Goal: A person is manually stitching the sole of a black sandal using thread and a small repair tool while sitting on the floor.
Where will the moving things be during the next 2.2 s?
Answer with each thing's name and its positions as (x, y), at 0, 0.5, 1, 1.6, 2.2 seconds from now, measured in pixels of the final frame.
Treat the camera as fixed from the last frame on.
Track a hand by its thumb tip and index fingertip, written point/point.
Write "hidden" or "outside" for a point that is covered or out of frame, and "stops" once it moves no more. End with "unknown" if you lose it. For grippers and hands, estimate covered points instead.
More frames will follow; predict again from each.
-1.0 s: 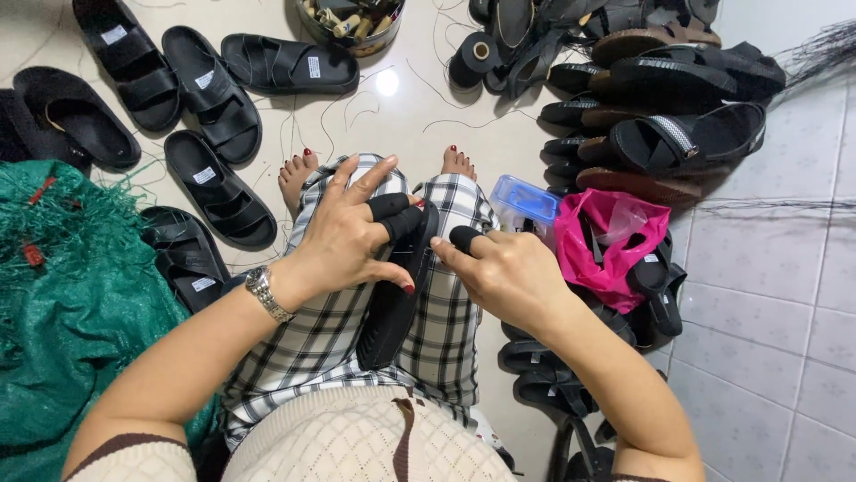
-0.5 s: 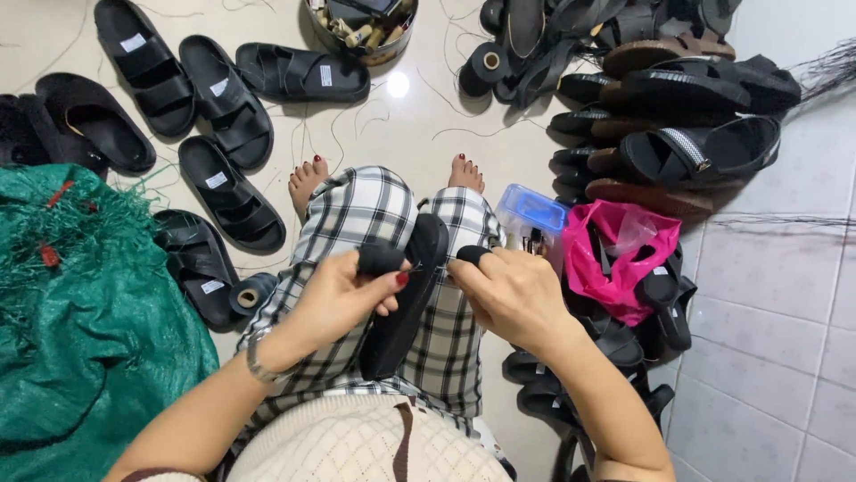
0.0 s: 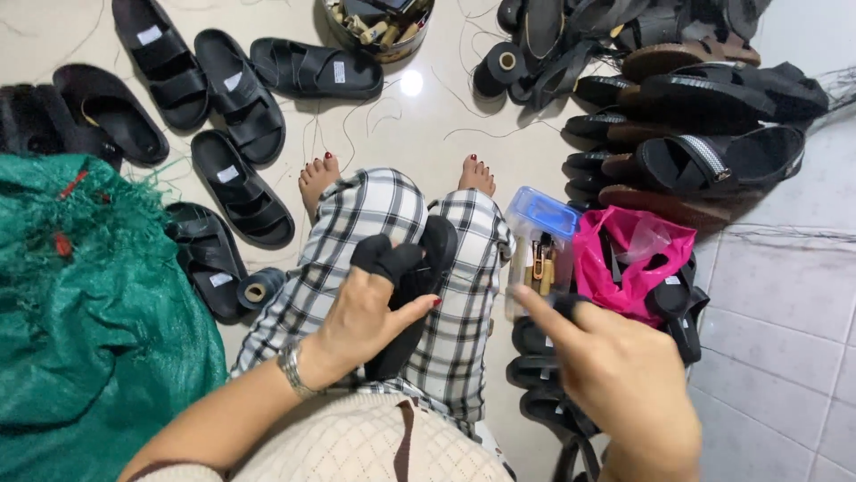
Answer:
small stitching awl: (493, 280) (526, 289) hidden hidden hidden
black stitching thread: (461, 278) (455, 273) (442, 263) (464, 267) (461, 262)
left hand: (428, 301)/(412, 261) (421, 310)/(412, 253) (343, 270)/(343, 269) (417, 345)/(437, 324) (384, 341)/(356, 361)
right hand: (547, 333)/(510, 278) (501, 304)/(498, 304) (575, 262)/(554, 258) (503, 294)/(501, 298) (490, 240)/(490, 239)

